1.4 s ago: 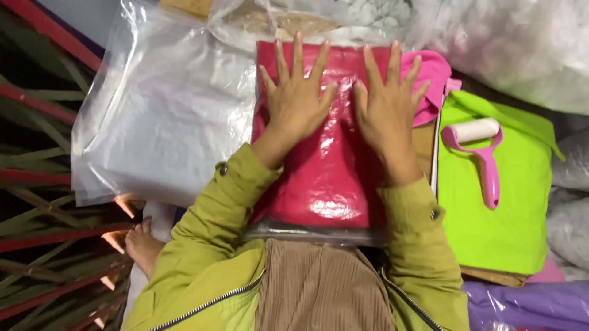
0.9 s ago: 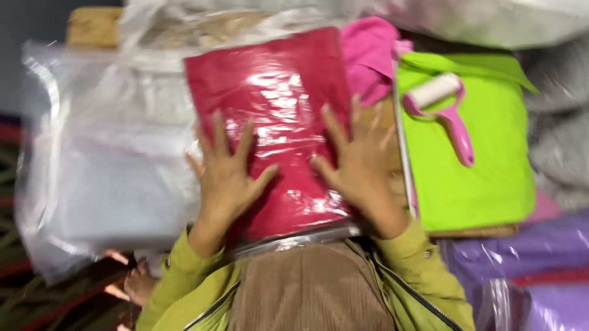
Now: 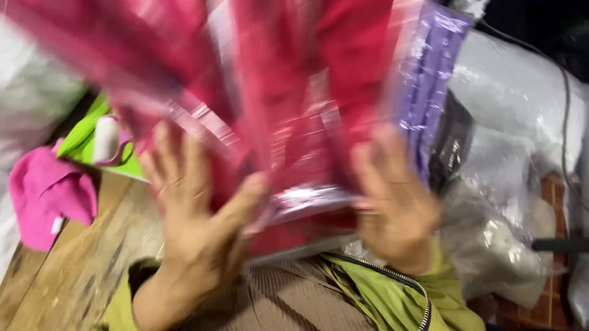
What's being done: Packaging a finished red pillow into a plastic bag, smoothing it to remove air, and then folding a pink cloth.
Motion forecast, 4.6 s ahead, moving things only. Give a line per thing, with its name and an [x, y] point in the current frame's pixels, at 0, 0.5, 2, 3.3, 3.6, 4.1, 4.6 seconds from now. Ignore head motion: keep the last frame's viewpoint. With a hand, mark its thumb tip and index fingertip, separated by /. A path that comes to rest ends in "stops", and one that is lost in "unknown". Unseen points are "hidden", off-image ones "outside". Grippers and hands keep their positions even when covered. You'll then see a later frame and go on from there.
red pillow in clear plastic bag: [271, 97] [418, 87] [413, 121] hidden [329, 136] stops
pink cloth: [51, 195] [51, 195] [51, 195] [51, 195] [51, 195] [73, 201] [30, 319]
left hand: [273, 197]/[274, 176] [408, 126]/[420, 75] [381, 128]/[385, 66] [291, 175]/[266, 132] [150, 207]/[120, 189] [87, 213]/[73, 204] outside
right hand: [363, 197]/[362, 154] [459, 138]/[491, 96] [424, 147]/[464, 93] unknown

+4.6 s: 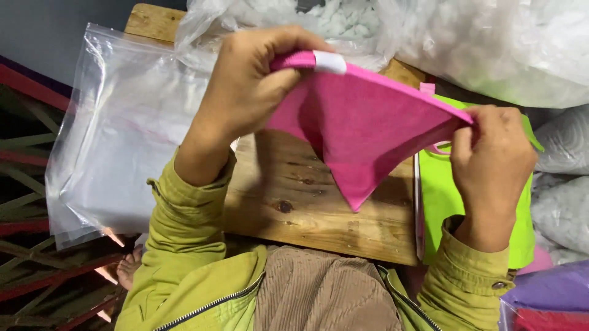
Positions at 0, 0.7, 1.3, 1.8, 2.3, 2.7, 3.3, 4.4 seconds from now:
pink cloth: [359, 124] [369, 151] [326, 151] [333, 167] [348, 108] [345, 188] [325, 215] [166, 121]
left hand: [308, 63]/[329, 43] [238, 57]/[238, 42] [246, 134]/[251, 132] [292, 119]/[297, 111] [254, 62]/[256, 60] [322, 180]/[335, 181] [268, 224]/[268, 205] [378, 197]/[387, 185]
right hand: [471, 124]/[473, 114] [534, 135]/[533, 118] [416, 166]/[415, 153] [394, 155]/[399, 141] [451, 166]/[455, 156] [393, 225]/[395, 214] [378, 215]/[374, 205] [427, 173]/[437, 159]

